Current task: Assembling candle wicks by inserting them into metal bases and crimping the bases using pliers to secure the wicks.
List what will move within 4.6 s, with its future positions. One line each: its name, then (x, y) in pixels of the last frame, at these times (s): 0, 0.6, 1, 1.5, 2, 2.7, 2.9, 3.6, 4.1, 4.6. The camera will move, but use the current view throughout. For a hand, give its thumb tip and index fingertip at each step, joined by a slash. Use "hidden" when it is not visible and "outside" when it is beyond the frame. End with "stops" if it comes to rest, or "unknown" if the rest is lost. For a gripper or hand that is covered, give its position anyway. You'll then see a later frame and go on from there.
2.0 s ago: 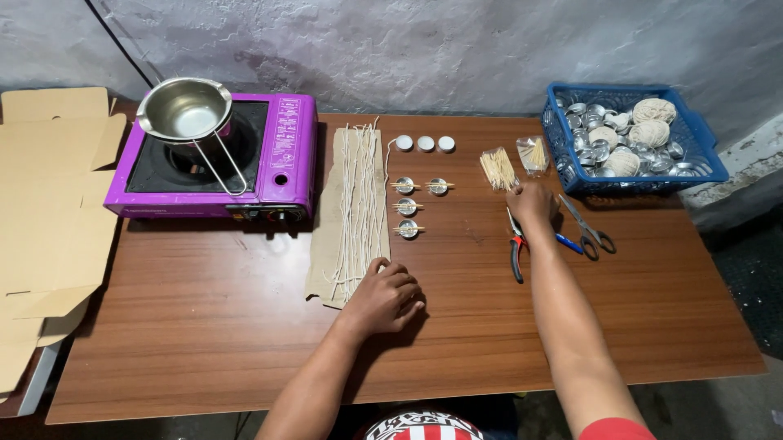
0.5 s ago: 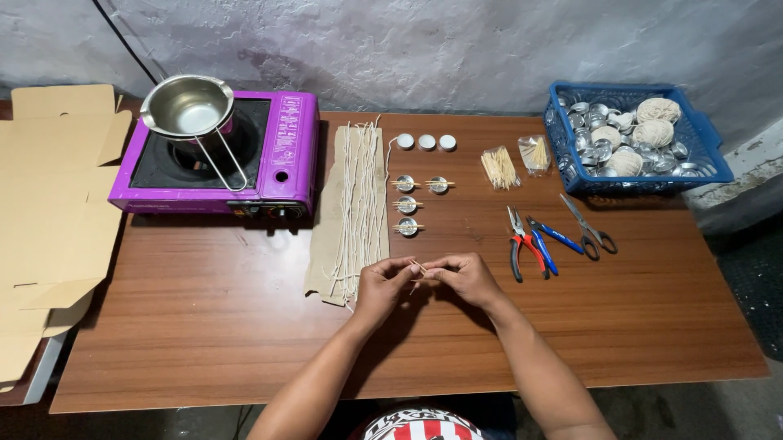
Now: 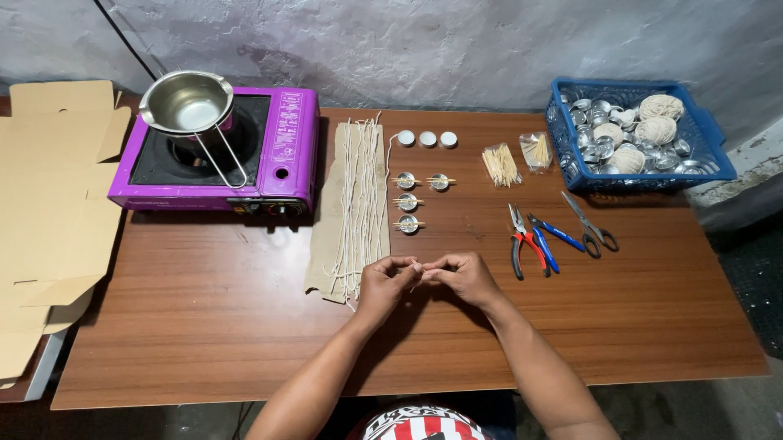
pair of wooden toothpicks: (417, 266) (417, 275) (419, 279) (416, 267) (419, 273) (374, 250) (380, 252) (411, 260) (419, 268) (421, 274)
short wick with metal base: hidden hidden hidden hidden hidden (381, 287) (381, 285) (388, 305) hidden hidden
left hand: (418, 266)/(415, 259) (414, 269)/(412, 260) (409, 281)/(411, 280) (412, 271)/(414, 266) (418, 276)/(421, 276) (365, 249)/(370, 254) (374, 250)/(378, 254) (412, 265)/(414, 261) (414, 271)/(417, 265) (413, 278)/(418, 273)
right hand: (421, 280)/(420, 269) (428, 280)/(427, 278) (436, 276)/(434, 268) (475, 241)/(476, 236) (438, 273)/(433, 271) (461, 284)/(459, 284) (475, 246)/(475, 246) (483, 239)/(480, 235) (421, 277)/(419, 273) (421, 282)/(422, 278)

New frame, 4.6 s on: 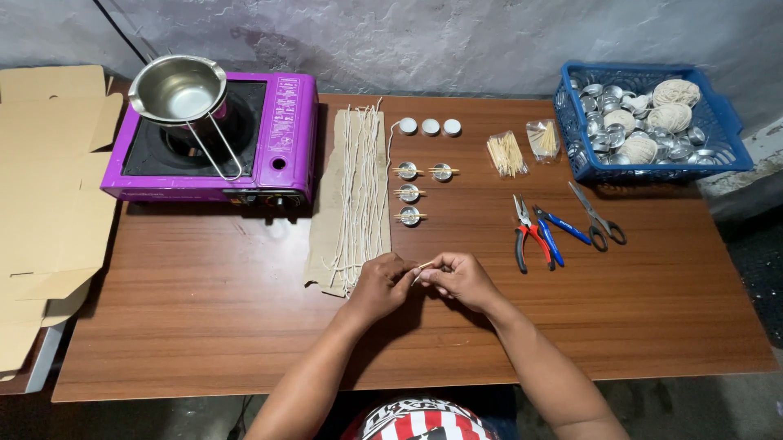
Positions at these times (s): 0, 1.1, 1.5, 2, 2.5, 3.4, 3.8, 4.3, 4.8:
pair of wooden toothpicks: (422, 266) (422, 280) (422, 288) (416, 264) (424, 273) (415, 278) (419, 264) (421, 266) (417, 258)
left hand: (415, 271)/(420, 266) (417, 279)/(420, 278) (414, 293)/(416, 295) (412, 265)/(416, 267) (417, 274)/(418, 277) (413, 280)/(413, 283) (413, 266)/(416, 267) (416, 269)/(419, 268) (413, 266)/(415, 261)
right hand: (423, 275)/(423, 271) (424, 282)/(421, 280) (426, 284)/(427, 287) (417, 274)/(415, 270) (430, 279)/(426, 276) (422, 282)/(423, 280) (423, 274)/(421, 272) (425, 276)/(425, 272) (471, 242)/(469, 236)

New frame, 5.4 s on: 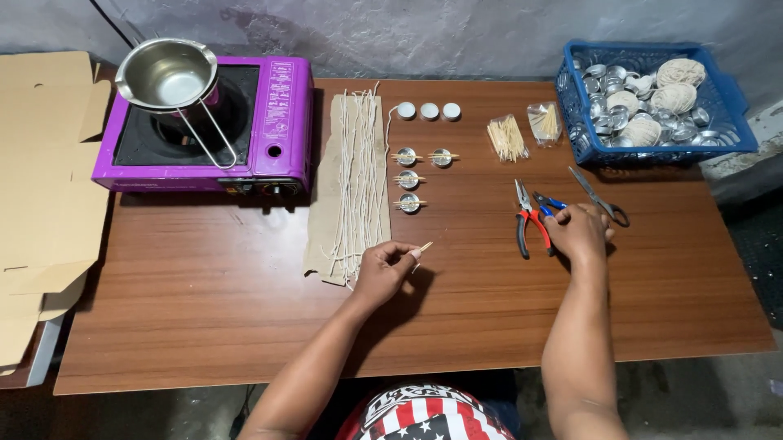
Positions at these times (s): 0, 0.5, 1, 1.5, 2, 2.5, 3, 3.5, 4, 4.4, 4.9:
blue-handled flush cutters: (551, 209) (542, 214) (447, 280) (448, 280) (450, 277) (448, 278) (448, 277) (486, 243) (491, 246) stops
pair of wooden toothpicks: (422, 248) (418, 243) (418, 245) (419, 245) (420, 245) (423, 246) (416, 239) (421, 250) (426, 258) (423, 263) (425, 267)
left hand: (416, 254)/(420, 250) (416, 253)/(418, 246) (415, 250)/(416, 244) (416, 251)/(418, 246) (415, 252)/(419, 247) (417, 255)/(421, 249) (411, 246)/(414, 242) (413, 253)/(416, 247) (418, 262)/(422, 256) (416, 265)/(421, 262) (413, 271)/(415, 268)
right hand: (548, 219)/(557, 221) (556, 204)/(549, 216) (449, 266)/(442, 277) (448, 265)/(440, 275) (447, 261)/(445, 274) (442, 259)/(444, 276) (444, 257)/(447, 273) (479, 254)/(492, 243) (437, 266)/(433, 256) (433, 263)/(429, 263) (432, 267)/(428, 267)

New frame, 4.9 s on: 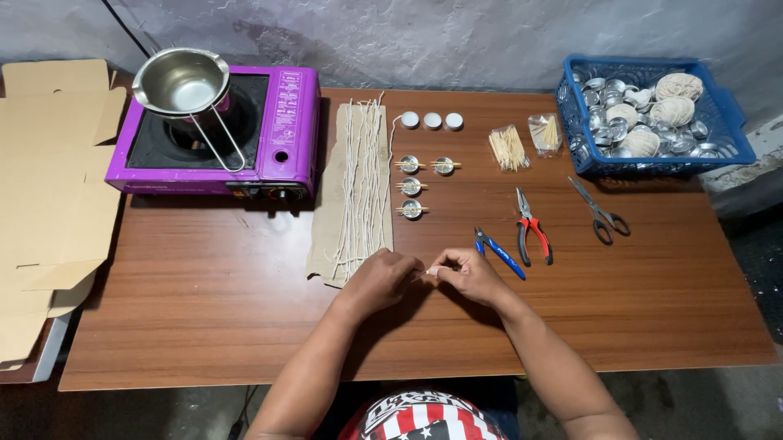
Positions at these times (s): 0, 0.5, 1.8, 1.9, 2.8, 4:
red and black needle-nose pliers: (530, 224) (530, 224) (530, 224) (530, 224) (530, 224) (557, 214)
pair of wooden toothpicks: (427, 271) (427, 273) (428, 266) (426, 269) (425, 270) (420, 249)
right hand: (434, 271)/(430, 271) (432, 274)/(427, 274) (434, 267)/(432, 266) (434, 267)/(431, 267) (430, 270)/(428, 272) (553, 224)/(561, 233)

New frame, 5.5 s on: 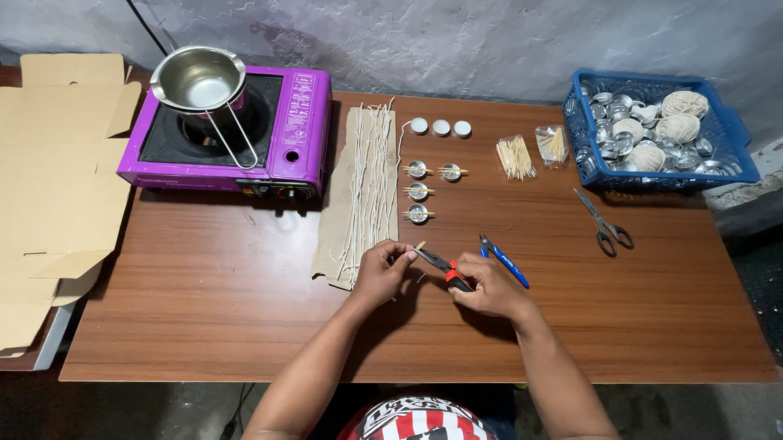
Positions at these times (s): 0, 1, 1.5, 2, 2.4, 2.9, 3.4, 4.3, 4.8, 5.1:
red and black needle-nose pliers: (449, 271) (448, 268) (446, 268) (451, 271) (452, 271) (466, 281) (469, 293) (464, 294) stops
pair of wooden toothpicks: (417, 248) (413, 245) (412, 246) (416, 246) (417, 247) (428, 269) (427, 280) (420, 280) stops
left hand: (414, 254)/(414, 250) (410, 251)/(410, 249) (409, 252)/(409, 249) (411, 253)/(411, 252) (413, 254)/(413, 252) (424, 280)/(424, 280) (422, 293)/(422, 291) stops
right hand: (454, 293)/(468, 290) (449, 294)/(458, 288) (446, 297)/(460, 291) (452, 293)/(467, 294) (454, 296)/(469, 297) (462, 312)/(476, 300) (468, 318)/(479, 307) stops

